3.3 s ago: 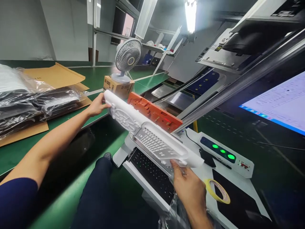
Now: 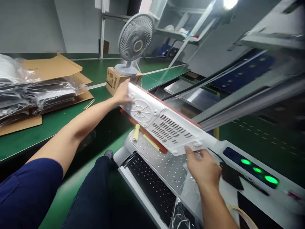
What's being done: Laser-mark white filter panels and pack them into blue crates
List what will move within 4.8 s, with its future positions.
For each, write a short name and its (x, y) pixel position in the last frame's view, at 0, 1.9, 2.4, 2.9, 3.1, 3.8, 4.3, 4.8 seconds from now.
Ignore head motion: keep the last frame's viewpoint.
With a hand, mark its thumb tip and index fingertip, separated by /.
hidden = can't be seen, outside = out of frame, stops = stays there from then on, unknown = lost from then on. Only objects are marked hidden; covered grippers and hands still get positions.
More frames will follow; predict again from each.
white plastic filter panel: (162, 122) (154, 121) stops
clear plastic bag: hidden hidden outside outside outside (97, 217) outside outside
left hand: (134, 103)/(132, 81) outside/(180, 221) outside outside outside (94, 187)/(91, 184) (91, 188)/(91, 175) (95, 191)/(100, 190)

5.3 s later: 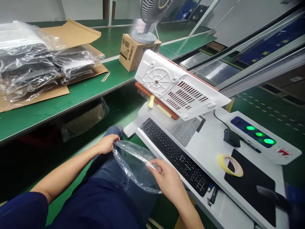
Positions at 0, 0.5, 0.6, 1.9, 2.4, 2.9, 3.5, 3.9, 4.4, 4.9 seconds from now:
white plastic filter panel: (175, 87) (175, 87) (175, 87) (177, 86) (176, 87) (176, 86) (170, 117) (155, 138) (140, 141) (126, 133)
clear plastic bag: (135, 167) (139, 177) (140, 173) (160, 147) (167, 145) (172, 143) (165, 170) (165, 194) (153, 190) (149, 185)
left hand: (112, 144)/(120, 142) (124, 146)/(129, 145) (121, 146)/(127, 145) (146, 76)/(138, 67) (150, 74)/(143, 68) (149, 74)/(142, 68) (127, 89)/(120, 78) (105, 98)/(99, 83) (91, 104)/(87, 91) (87, 107)/(81, 97)
right hand: (148, 163)/(148, 165) (153, 159)/(152, 164) (155, 159)/(155, 164) (192, 110)/(199, 115) (190, 112)/(189, 118) (191, 111)/(191, 121) (198, 157)/(190, 160) (197, 179)/(188, 169) (181, 175)/(178, 167) (171, 166)/(165, 160)

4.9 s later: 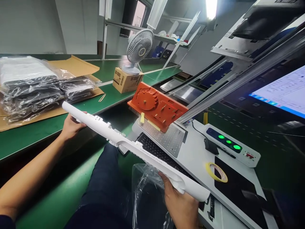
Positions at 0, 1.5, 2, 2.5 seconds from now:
white plastic filter panel: (126, 145) hidden hidden (58, 170)
clear plastic bag: (150, 196) (137, 182) (125, 153) (108, 132)
right hand: (166, 173)/(160, 169) (136, 171)/(136, 164) (123, 127)/(125, 131) (112, 114)/(113, 118)

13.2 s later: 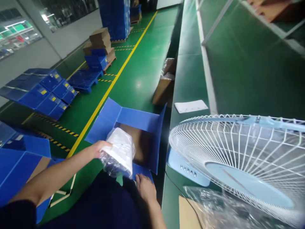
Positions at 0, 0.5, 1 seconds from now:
right hand: (137, 175)/(136, 174) (140, 189)/(141, 185) (139, 189)/(140, 186)

